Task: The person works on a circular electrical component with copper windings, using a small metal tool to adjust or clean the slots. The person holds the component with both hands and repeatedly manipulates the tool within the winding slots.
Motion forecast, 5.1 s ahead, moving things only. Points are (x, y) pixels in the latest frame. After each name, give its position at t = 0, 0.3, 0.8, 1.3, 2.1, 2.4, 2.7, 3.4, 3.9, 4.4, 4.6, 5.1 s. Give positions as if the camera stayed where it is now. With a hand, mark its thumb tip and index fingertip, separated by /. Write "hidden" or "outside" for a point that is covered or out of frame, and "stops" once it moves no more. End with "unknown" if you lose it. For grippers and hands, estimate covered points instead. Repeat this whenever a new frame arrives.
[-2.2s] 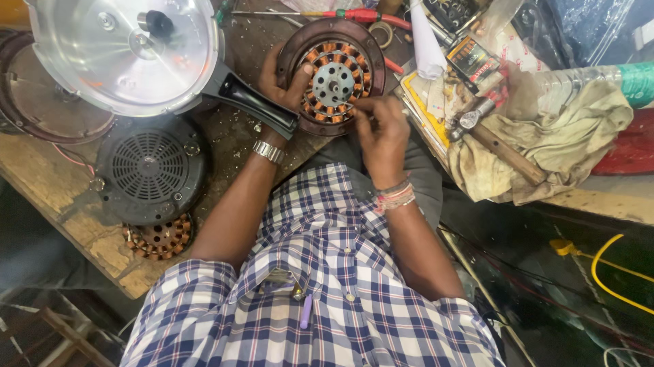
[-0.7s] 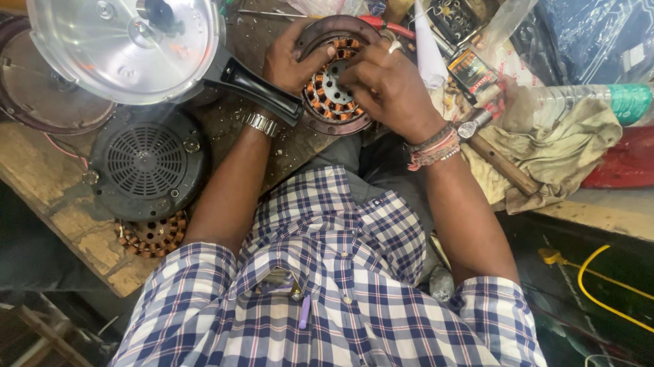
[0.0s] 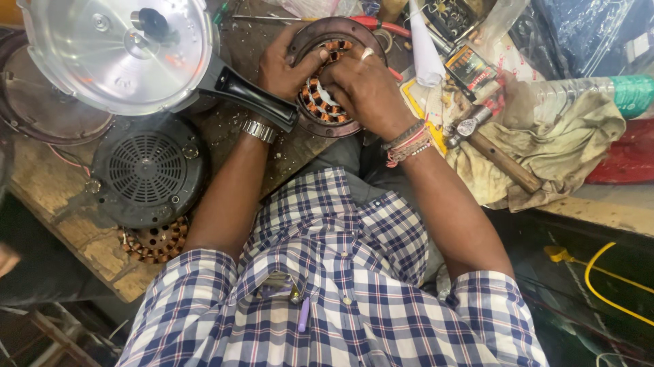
round maroon motor housing with copper windings: (335, 76) (338, 80) (337, 99) (337, 86) (345, 81) (342, 77) (345, 75) (346, 78) (346, 81) (343, 86) (343, 86) (337, 91)
thin metal wire tool: hidden hidden hidden hidden hidden (333, 96) (334, 98) (337, 101) (335, 105) (337, 110) (338, 111) (331, 116)
left hand: (324, 54)/(314, 27) (326, 57)/(315, 31) (314, 95)/(294, 71) (312, 99)/(282, 71) (338, 105)/(334, 93) (333, 100)/(334, 92) (335, 100)/(330, 98) (334, 101)/(327, 99) (327, 107)/(322, 106) (335, 115)/(327, 113) (336, 117)/(329, 114) (327, 120)/(321, 120)
right hand: (329, 91)/(328, 82) (325, 100)/(316, 85) (389, 116)/(414, 95) (377, 113)/(379, 96) (379, 106)/(378, 95) (378, 103)/(379, 91) (381, 102)/(381, 90) (378, 106)/(376, 95) (378, 109)/(377, 98) (375, 110)/(374, 98) (377, 111)/(375, 100) (374, 113)/(372, 108)

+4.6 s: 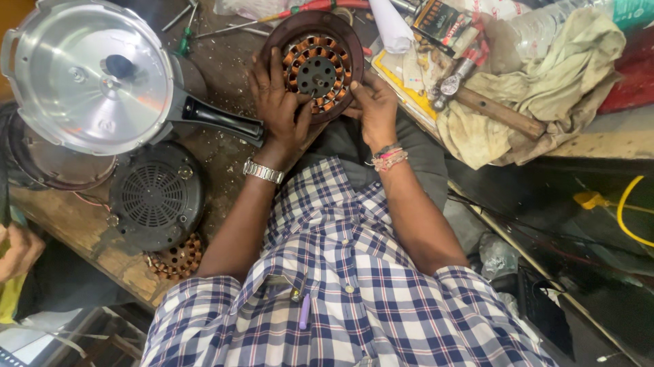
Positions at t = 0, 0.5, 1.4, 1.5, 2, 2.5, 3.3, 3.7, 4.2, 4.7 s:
round maroon motor housing with copper windings: (313, 68) (309, 74) (315, 68) (314, 69) (307, 69) (314, 74) (320, 68) (318, 67) (319, 68) (326, 64)
thin metal wire tool: (313, 94) (308, 100) (313, 96) (313, 96) (313, 97) (314, 97) (319, 99) (319, 96) (321, 96) (324, 101)
left hand: (312, 100)/(304, 99) (306, 106)/(299, 107) (308, 104)/(300, 107) (309, 105)/(300, 106) (307, 102)/(303, 101) (312, 100)/(306, 101) (314, 110)/(303, 113) (315, 102)/(310, 106) (318, 101)/(310, 106) (319, 110)/(311, 112)
right hand: (355, 84)/(352, 73) (353, 86)/(352, 82) (356, 86)/(351, 81) (356, 85)/(351, 80) (354, 86)/(351, 87) (357, 86)/(354, 87) (361, 87)/(356, 87) (360, 88)/(355, 88) (359, 88)/(354, 88) (366, 93)/(378, 80)

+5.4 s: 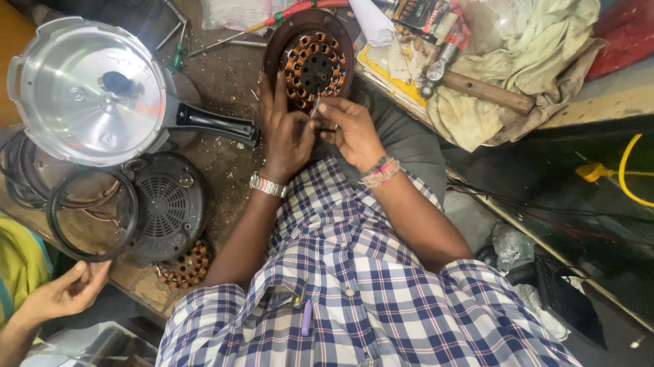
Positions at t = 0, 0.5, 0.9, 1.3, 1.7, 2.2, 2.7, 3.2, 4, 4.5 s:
round maroon motor housing with copper windings: (310, 63) (304, 67) (304, 65) (304, 65) (304, 65) (304, 65) (298, 67) (280, 65) stops
thin metal wire tool: (316, 106) (327, 120) (330, 125) (331, 122) (336, 123) (345, 110) (354, 98) (331, 64) (311, 71) (322, 74)
left hand: (311, 122)/(305, 125) (321, 133)/(315, 130) (317, 124)/(315, 122) (320, 118)/(319, 115) (322, 120)/(321, 119) (332, 126)/(326, 126) (292, 102)/(248, 91) (260, 80)/(244, 68) (261, 78)/(247, 66) (266, 82)/(247, 64)
right hand: (325, 107)/(318, 103) (335, 108)/(333, 97) (337, 136)/(332, 120) (342, 131)/(339, 115) (347, 121)/(347, 114) (342, 128)/(339, 113) (376, 91)/(392, 79) (357, 60)/(362, 54) (314, 83)/(314, 78) (332, 89)/(339, 85)

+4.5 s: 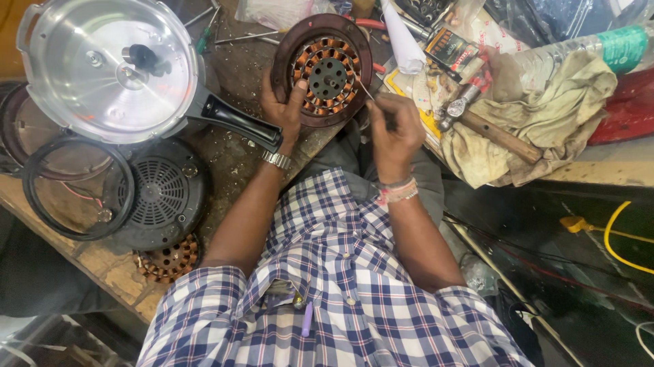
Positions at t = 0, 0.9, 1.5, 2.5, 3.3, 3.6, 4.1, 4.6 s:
thin metal wire tool: (365, 89) (337, 110) (328, 103) hidden hidden hidden hidden hidden
left hand: (302, 83)/(285, 60) (303, 93)/(283, 76) (301, 94)/(282, 75) (301, 93)/(261, 71) (332, 115)/(329, 112) (331, 115)/(329, 114) (333, 108)/(330, 106) (333, 99)/(328, 95)
right hand: (371, 105)/(380, 103) (344, 122)/(351, 124) (325, 111)/(335, 114) (357, 110)/(345, 104) (360, 111)/(347, 106) (361, 109)/(348, 104) stops

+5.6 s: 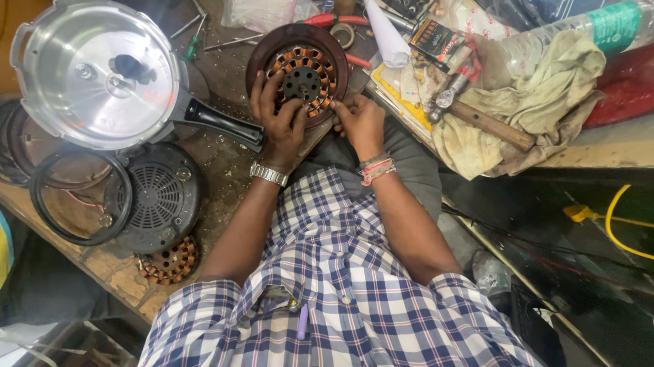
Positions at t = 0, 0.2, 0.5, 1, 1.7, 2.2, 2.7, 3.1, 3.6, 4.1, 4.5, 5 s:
round maroon motor housing with copper windings: (297, 76) (300, 74) (310, 66) (314, 66) (299, 87) (295, 68) (337, 38) (319, 68) (247, 93) stops
left hand: (306, 107)/(302, 104) (307, 103)/(303, 101) (314, 95)/(309, 92) (315, 94)/(311, 91) (304, 109)/(301, 100) (291, 104)/(291, 95) (328, 71)/(326, 69) (319, 96)/(317, 93) (259, 124)/(255, 123) stops
right hand: (334, 102)/(338, 109) (339, 101)/(349, 98) (346, 98)/(351, 97) (375, 98)/(377, 98) (427, 132)/(433, 125) unknown

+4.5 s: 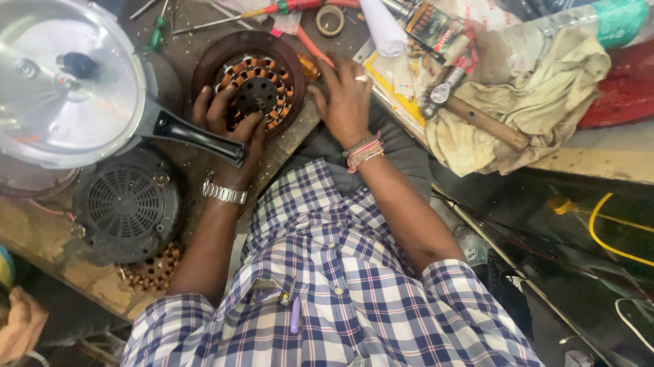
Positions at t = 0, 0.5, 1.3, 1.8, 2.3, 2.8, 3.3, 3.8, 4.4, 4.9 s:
round maroon motor housing with copper windings: (248, 86) (249, 89) (244, 85) (243, 91) (248, 88) (250, 89) (264, 72) stops
left hand: (263, 121)/(260, 121) (262, 122)/(258, 123) (258, 118)/(254, 120) (254, 121)/(249, 120) (260, 121)/(255, 120) (262, 122)/(258, 119) (274, 105)/(269, 104) (279, 101)/(274, 98) stops
right hand: (316, 90)/(319, 59) (313, 106)/(302, 89) (311, 115)/(299, 99) (313, 116)/(299, 99) (316, 115)/(305, 94) (504, 71)/(536, 55) (422, 40)/(414, 29) (412, 41)/(403, 25) (401, 33)/(406, 24) (407, 23)/(409, 15)

